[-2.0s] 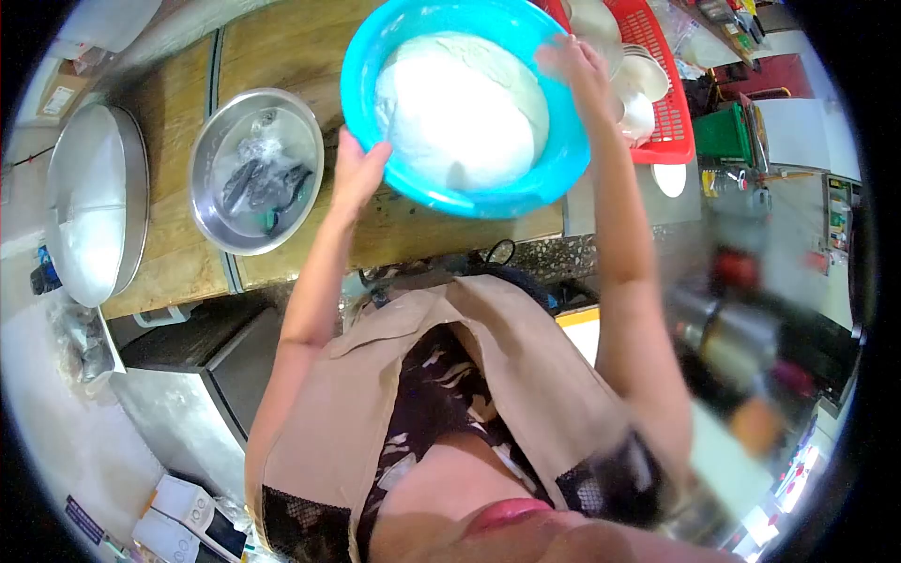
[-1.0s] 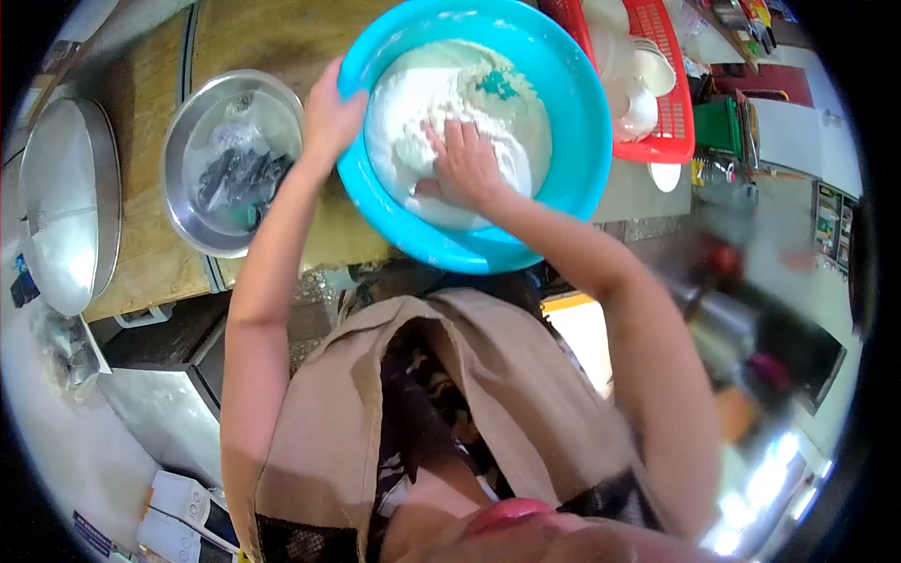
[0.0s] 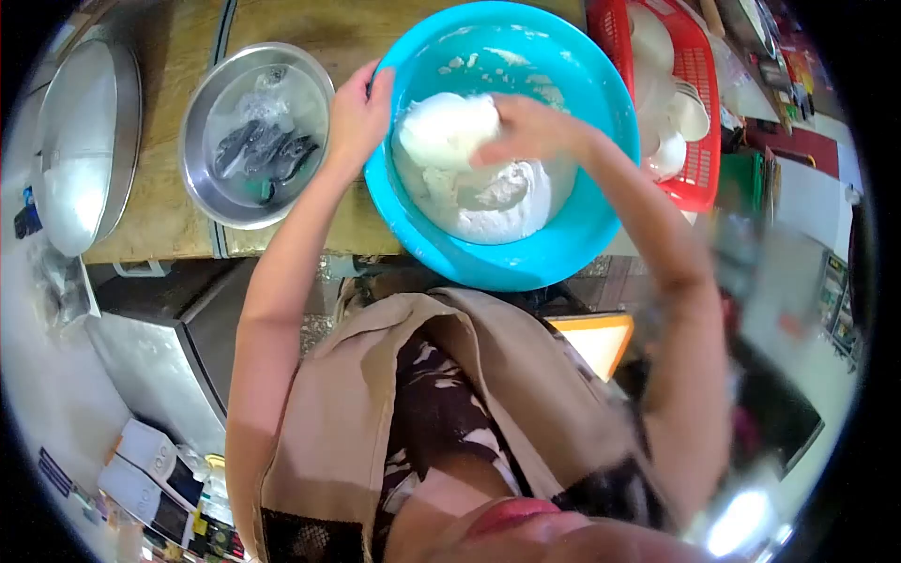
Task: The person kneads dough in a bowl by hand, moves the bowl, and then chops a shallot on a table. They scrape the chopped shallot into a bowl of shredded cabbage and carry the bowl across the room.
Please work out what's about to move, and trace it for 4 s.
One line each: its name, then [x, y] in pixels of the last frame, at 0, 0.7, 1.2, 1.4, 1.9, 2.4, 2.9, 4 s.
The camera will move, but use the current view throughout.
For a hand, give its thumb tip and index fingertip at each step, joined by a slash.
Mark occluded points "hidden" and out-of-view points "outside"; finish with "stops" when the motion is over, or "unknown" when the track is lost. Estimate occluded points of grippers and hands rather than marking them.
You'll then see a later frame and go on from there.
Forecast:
turquoise plastic basin: [501, 145] [505, 142] [511, 153] [520, 148] [535, 141] [523, 154] [524, 153] [534, 161]
white dough: [476, 165] [483, 147] [476, 164] [487, 158] [494, 144] [488, 170] [492, 154] [505, 166]
left hand: [390, 72]/[386, 64] [374, 107]/[388, 110] [405, 59]/[410, 68] [434, 38]/[434, 46] [414, 99]/[406, 83] [407, 88]/[404, 73] [455, 22]/[455, 27] [455, 56]/[451, 56]
right hand: [477, 164]/[464, 124] [520, 68]/[519, 69] [496, 188]/[507, 182] [505, 190]/[510, 171] [531, 61]/[525, 73] [475, 155]/[481, 146] [476, 149]/[495, 128] [499, 184]/[511, 148]

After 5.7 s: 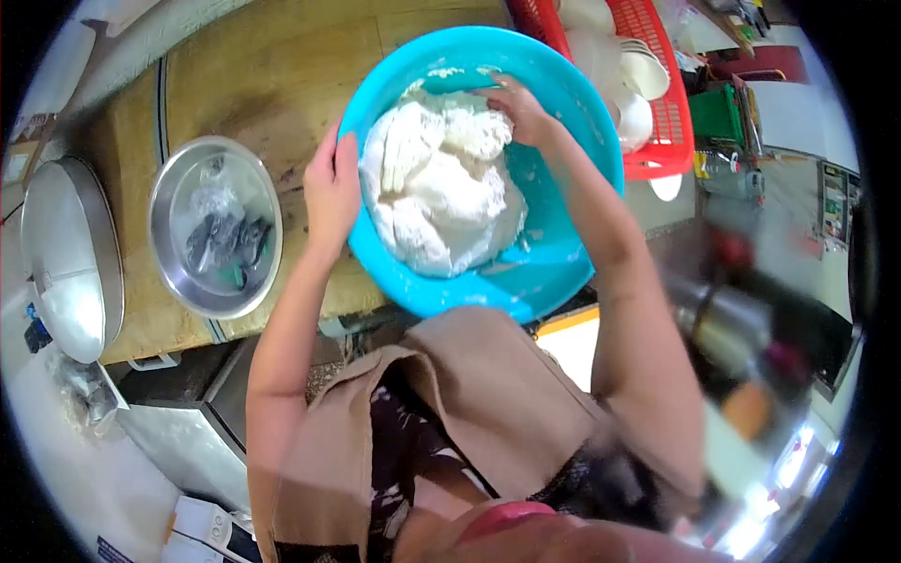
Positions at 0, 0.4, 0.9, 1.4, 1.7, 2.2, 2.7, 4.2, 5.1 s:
turquoise plastic basin: [480, 172] [489, 185] [492, 212] [488, 201] [501, 208] [494, 216] [485, 216] [464, 130] [460, 193]
white dough: [442, 180] [448, 201] [454, 251] [450, 208] [466, 233] [467, 240] [454, 216] [448, 152] [419, 230]
left hand: [349, 137]/[347, 122] [356, 140]/[354, 126] [387, 118]/[385, 108] [352, 172]/[354, 159] [362, 176]/[364, 166] [363, 153]/[365, 153] [353, 215]/[347, 194] [352, 154]/[353, 146] [343, 153]/[335, 136]
right hand: [479, 94]/[468, 90] [395, 129]/[390, 139] [452, 253]/[480, 204] [427, 123]/[426, 118] [387, 203]/[398, 192] [479, 287]/[474, 243] [443, 123]/[444, 112] [503, 78]/[489, 103] [424, 225]/[432, 181]

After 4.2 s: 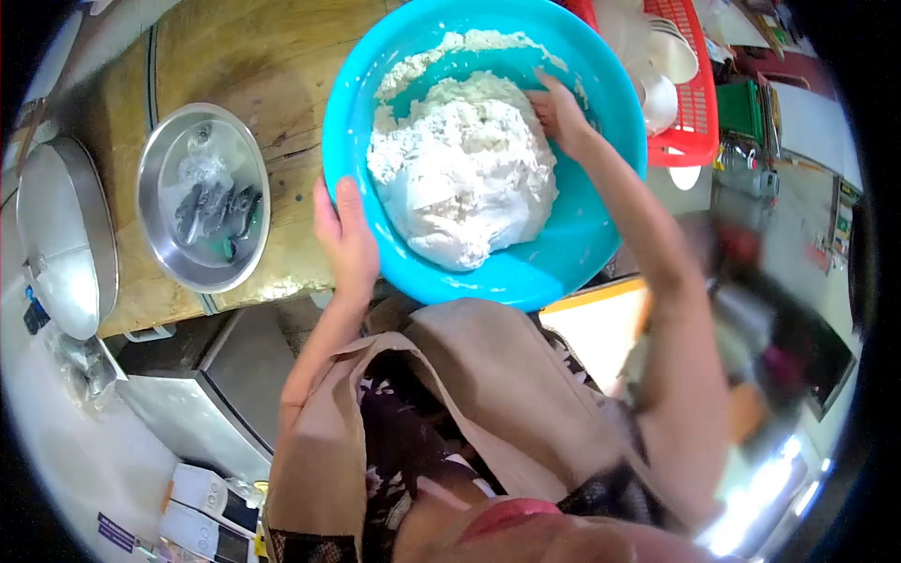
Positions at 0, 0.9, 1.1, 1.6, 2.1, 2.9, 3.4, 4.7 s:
turquoise plastic basin: [484, 149] [472, 229] [484, 222] [500, 197] [515, 201] [463, 231] [470, 224] [464, 244]
white dough: [462, 169] [420, 294] [449, 253] [463, 218] [475, 245] [430, 280] [420, 265] [424, 259]
left hand: [343, 177]/[345, 162] [330, 180]/[322, 152] [349, 181]/[319, 144] [343, 177]/[321, 109] [358, 171]/[336, 108] [327, 190]/[316, 159] [376, 78]/[370, 53] [335, 141]/[336, 114]
right hand: [534, 73]/[513, 98] [427, 261]/[440, 212] [559, 211]/[569, 197] [522, 64]/[536, 75] [374, 151]/[407, 135] [366, 233]/[379, 213] [415, 249]/[426, 210] [458, 248]/[462, 215]

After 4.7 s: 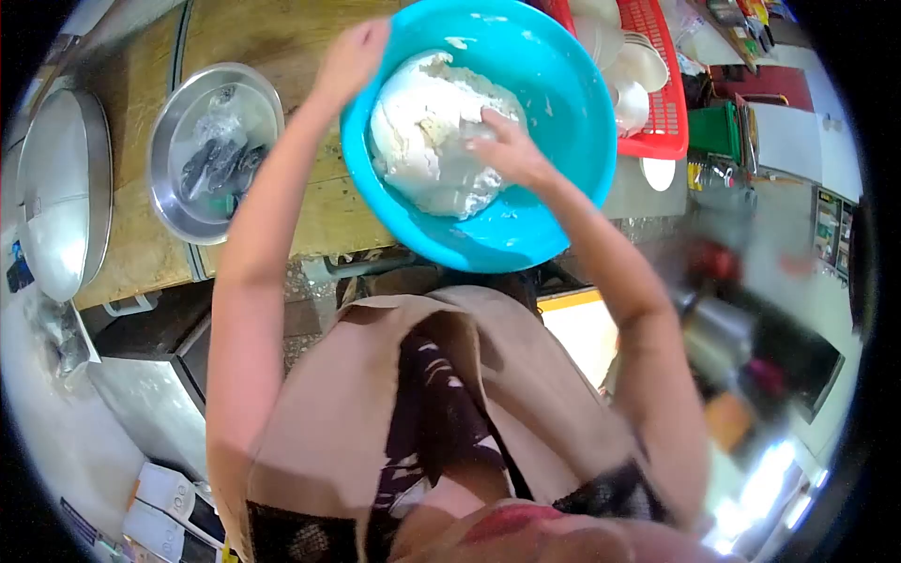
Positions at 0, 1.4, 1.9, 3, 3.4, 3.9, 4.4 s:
turquoise plastic basin: [479, 134] [438, 104] [456, 150] [459, 133] [468, 134] [453, 139] [497, 174]
white dough: [445, 135] [421, 118] [432, 182] [433, 157] [436, 139] [424, 163] [465, 178]
left hand: [389, 30]/[386, 24] [314, 105]/[315, 96] [350, 64]/[357, 59] [370, 49]/[373, 38] [338, 80]/[345, 77] [323, 123]/[319, 105] [388, 40]/[385, 32]
right hand: [473, 135]/[474, 121] [404, 42]/[408, 57] [472, 218]/[464, 163] [470, 175]/[469, 140] [481, 116]/[495, 97] [420, 168]/[434, 148] [498, 178]/[509, 147]

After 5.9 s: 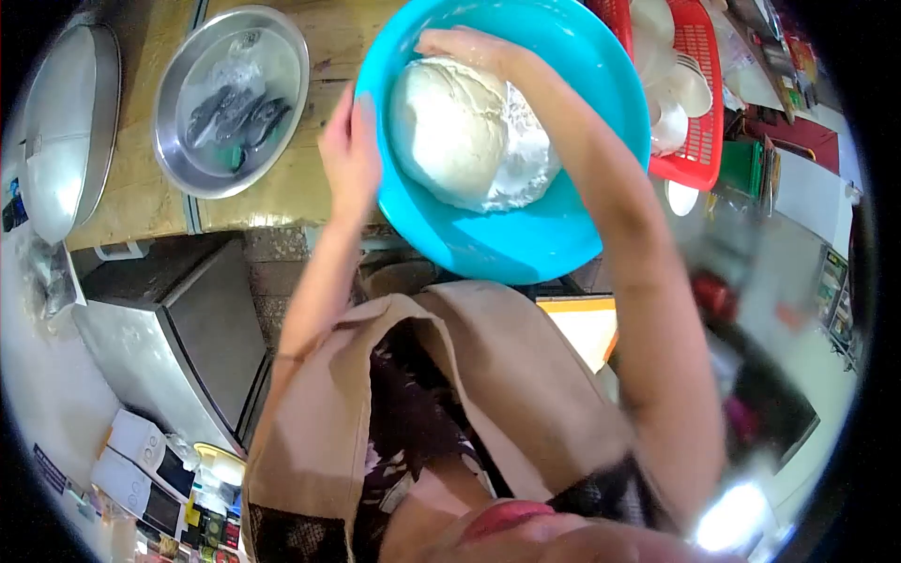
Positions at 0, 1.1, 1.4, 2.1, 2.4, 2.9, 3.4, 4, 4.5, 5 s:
turquoise plastic basin: [503, 135] [478, 100] [486, 127] [472, 106] [463, 123] [476, 126] [452, 126] [471, 126] [461, 118] [489, 112]
white dough: [467, 134] [450, 103] [458, 146] [445, 113] [438, 147] [443, 141] [433, 149] [440, 134] [431, 142] [454, 117]
left hand: [365, 100]/[365, 85] [356, 73]/[356, 59] [386, 28]/[388, 23] [343, 77]/[344, 67] [354, 25]/[362, 24] [368, 24]/[370, 15] [313, 79]/[312, 59] [359, 31]/[365, 15] [322, 48]/[337, 51] outside
right hand: [412, 41]/[413, 67] [390, 22]/[409, 47] [491, 169]/[491, 139] [402, 30]/[408, 35] [431, 149]/[446, 131] [479, 160]/[475, 141] [390, 156]/[391, 128] [477, 143]/[476, 109] [386, 118]/[416, 114] [484, 132]/[487, 112]

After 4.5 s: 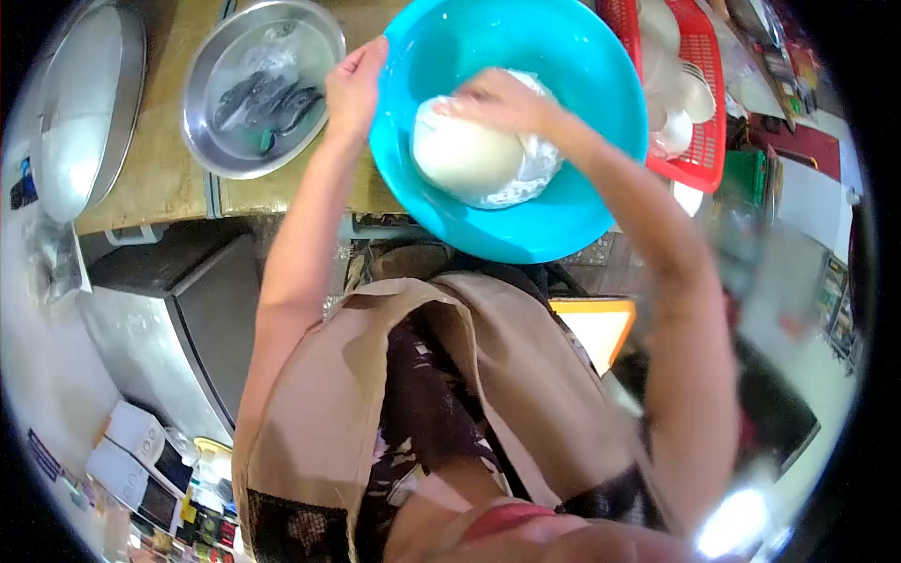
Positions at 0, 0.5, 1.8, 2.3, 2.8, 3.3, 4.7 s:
turquoise plastic basin: [508, 122] [533, 118] [532, 129] [523, 139] [530, 138] [516, 143] [633, 212]
white dough: [481, 142] [500, 121] [512, 136] [511, 162] [497, 146] [499, 169] [649, 252]
left hand: [381, 43]/[391, 47] outside [397, 112]/[395, 95] [415, 46]/[421, 40] [405, 34]/[400, 22] [388, 74]/[387, 58] [530, 94]/[520, 79]
right hand: [443, 116]/[465, 115] [525, 137]/[527, 119] [542, 68]/[549, 63] [514, 185]/[519, 170] [533, 118]/[538, 116] [442, 151]/[490, 156] [706, 280]/[728, 264]

